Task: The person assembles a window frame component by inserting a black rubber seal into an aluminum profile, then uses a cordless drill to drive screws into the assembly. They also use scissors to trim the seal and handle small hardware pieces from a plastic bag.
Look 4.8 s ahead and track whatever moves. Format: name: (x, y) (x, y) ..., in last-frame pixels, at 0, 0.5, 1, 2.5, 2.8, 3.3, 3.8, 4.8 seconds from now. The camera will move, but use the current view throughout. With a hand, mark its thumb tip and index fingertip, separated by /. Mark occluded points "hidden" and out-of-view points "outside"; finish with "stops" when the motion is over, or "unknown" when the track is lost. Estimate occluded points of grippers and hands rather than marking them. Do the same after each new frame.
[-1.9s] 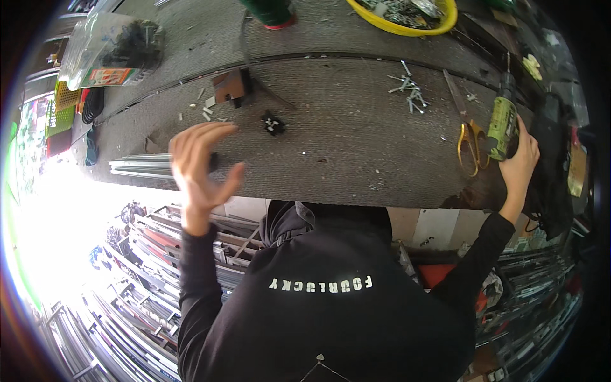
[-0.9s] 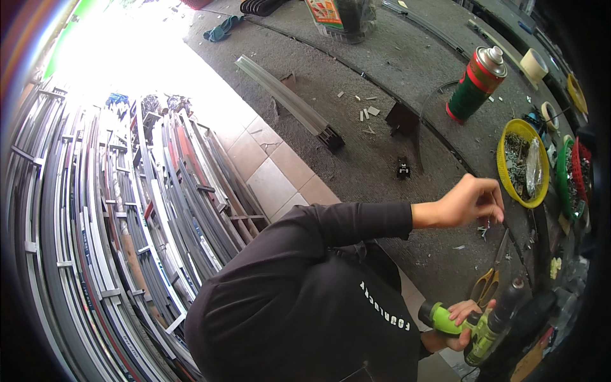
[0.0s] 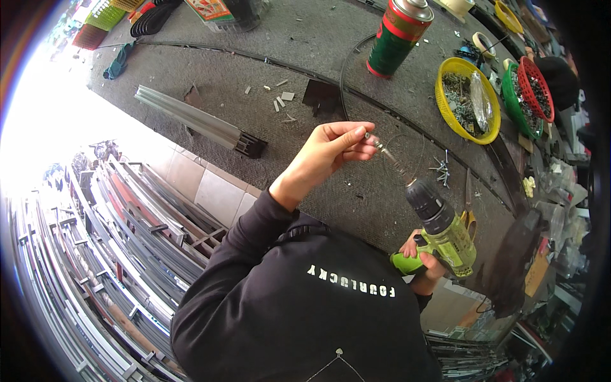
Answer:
green cordless drill: (443, 234) (433, 231) (420, 243) (361, 208) (356, 212) (356, 213) (355, 212) (479, 239)
small silver screw: (372, 140) (348, 155) (320, 181) (256, 153) (256, 154) (259, 158) (264, 156) hidden
left hand: (359, 129)/(372, 127) (339, 145)/(346, 120) (314, 171)/(323, 155) (222, 151)/(218, 110) (222, 146)/(221, 122) (223, 148)/(223, 122) (227, 148)/(225, 121) (201, 136)/(212, 109)
right hand: (421, 256)/(412, 240) (417, 258)/(404, 240) (399, 266)/(399, 248) (346, 234)/(335, 215) (337, 236)/(329, 225) (335, 240)/(329, 231) (334, 237)/(329, 229) (458, 238)/(470, 225)

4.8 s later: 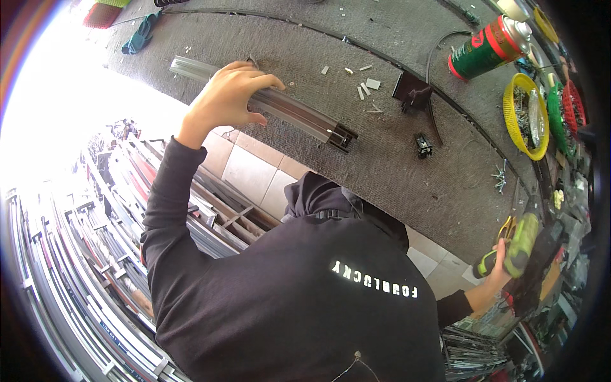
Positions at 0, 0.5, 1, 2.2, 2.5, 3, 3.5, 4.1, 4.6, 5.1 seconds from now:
aluminum profile assembly: (265, 99) (265, 110) (276, 82) (319, 107) (312, 104) (301, 89) (343, 107) (250, 276) (244, 129) (281, 121)
green cordless drill: (517, 244) (504, 204) stops
left hand: (261, 118)/(278, 87) (267, 114)/(271, 110) (295, 93)/(300, 83) (306, 116)/(310, 93) (301, 116)/(314, 93) (329, 135)/(333, 134) (275, 157)/(248, 63) (227, 295)/(213, 265) (252, 140)/(262, 116) (301, 164)/(334, 96)
right hand: (502, 241)/(511, 229) (509, 201)/(518, 183) (347, 163)/(355, 110) (358, 173)/(417, 140) (358, 172)/(409, 132) (382, 202)/(377, 116) (334, 205)/(333, 155) (330, 247)/(311, 201) (420, 274)/(414, 273) (433, 133)/(457, 111)

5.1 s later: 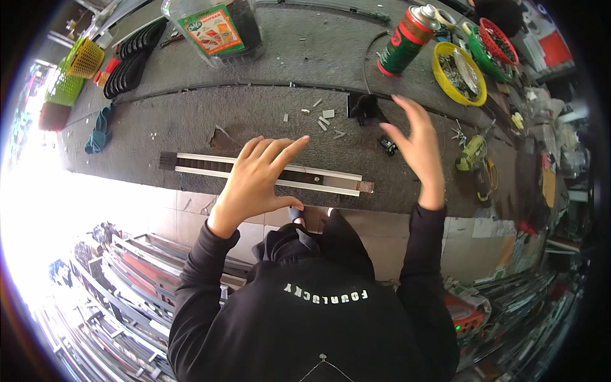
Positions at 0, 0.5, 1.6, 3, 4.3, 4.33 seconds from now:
aluminum profile assembly: (265, 173) (265, 173) (265, 173) (266, 182) (274, 191) (274, 191)
black plastic end cap: (363, 106) (371, 143) (392, 230) (223, 184) (228, 156) (241, 152)
left hand: (298, 203)/(306, 136) (393, 167)/(370, 108) (386, 236)/(396, 216) (224, 193)/(209, 167) (223, 166)/(213, 135) (230, 162)/(222, 128)
right hand: (391, 131)/(401, 104) (376, 156)/(396, 128) (388, 228)/(366, 207) (300, 176)/(288, 167) (445, 312)/(444, 316) (436, 307)/(434, 314)

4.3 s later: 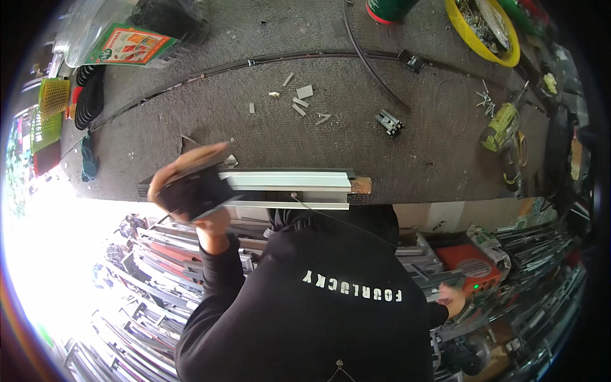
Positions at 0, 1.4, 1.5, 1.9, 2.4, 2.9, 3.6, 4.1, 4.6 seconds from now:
black plastic end cap: (196, 193) (342, 143) (354, 132) (381, 134) (394, 160) (388, 179) (394, 205) (403, 191) (382, 180)
left hand: (181, 222)/(172, 162) (316, 112)/(338, 101) (335, 106)/(354, 100) (376, 115)/(384, 116) (408, 168)/(392, 149) (391, 219)/(392, 169) (372, 222)/(408, 167) (310, 202)/(322, 173) (93, 193)/(117, 149)
right hand: (451, 278)/(449, 283) (393, 195)/(388, 198) (400, 204)/(394, 206) (417, 187)/(412, 192) (445, 154)/(426, 155) (421, 139)/(415, 141) (383, 224)/(387, 169) (386, 212)/(403, 170) (395, 205)/(396, 153)

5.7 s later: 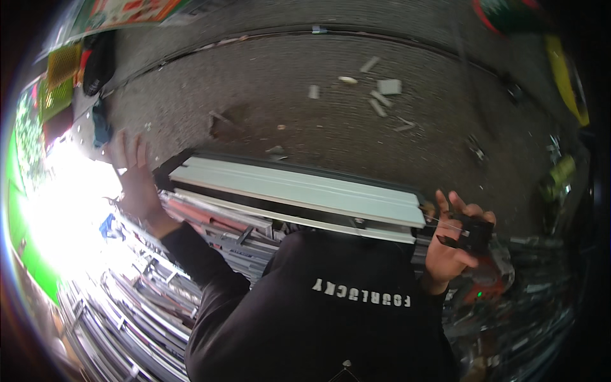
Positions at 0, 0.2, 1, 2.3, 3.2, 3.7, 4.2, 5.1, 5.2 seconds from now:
aluminum profile assembly: (291, 196) (319, 206) (322, 220) (324, 199) (323, 169) (308, 159) (303, 169) (296, 159) (297, 153)
yellow-handled scissors: (566, 200) (566, 200) (566, 200) hidden (550, 316) (445, 231) (435, 225) (491, 228) (534, 241)
black plastic end cap: (465, 232) (445, 236) (438, 235) (421, 209) (447, 168) (429, 145) (425, 154) stops
left hand: (95, 192)/(111, 142) (242, 217)/(225, 119) (361, 235)/(403, 208) (371, 211)/(395, 188) (383, 177)/(395, 150) (374, 171)/(382, 123) (379, 173)/(385, 128) (383, 167)/(383, 130) (384, 167)/(388, 124)
right hand: (464, 266)/(485, 210) (428, 266)/(463, 226) (414, 245)/(444, 226) (577, 176)/(579, 171) (552, 322)/(549, 303) (469, 236)/(447, 242) (460, 229)/(439, 229) (463, 226)/(453, 218) (510, 231)/(503, 217)

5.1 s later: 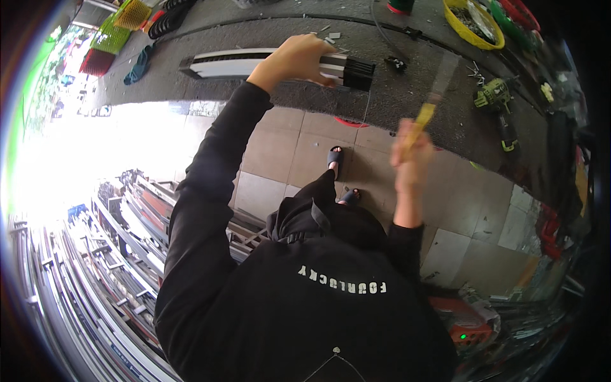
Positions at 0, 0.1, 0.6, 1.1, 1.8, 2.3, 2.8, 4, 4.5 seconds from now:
yellow-handled scissors: (428, 110) (487, 129) (507, 169) (425, 114) (365, 111) (532, 144) (527, 142) stops
black plastic end cap: (358, 74) (360, 74) (364, 72) (360, 73) (355, 73) (360, 75) (356, 68) (366, 63) (363, 70)
left hand: (331, 83)/(330, 60) (332, 85)/(333, 57) (337, 81)/(329, 51) (331, 78)/(322, 51) (329, 83)/(319, 55) (337, 85)/(329, 53) (201, 44)/(191, 40) (179, 75)/(198, 66) (176, 79)/(195, 71)
right hand: (406, 125)/(398, 132) (464, 143)/(454, 139) (500, 146)/(480, 149) (402, 123)/(393, 128) (351, 124)/(349, 139) (529, 153)/(532, 153) (480, 100)/(477, 89) (384, 71)/(376, 70) (383, 80)/(368, 77)

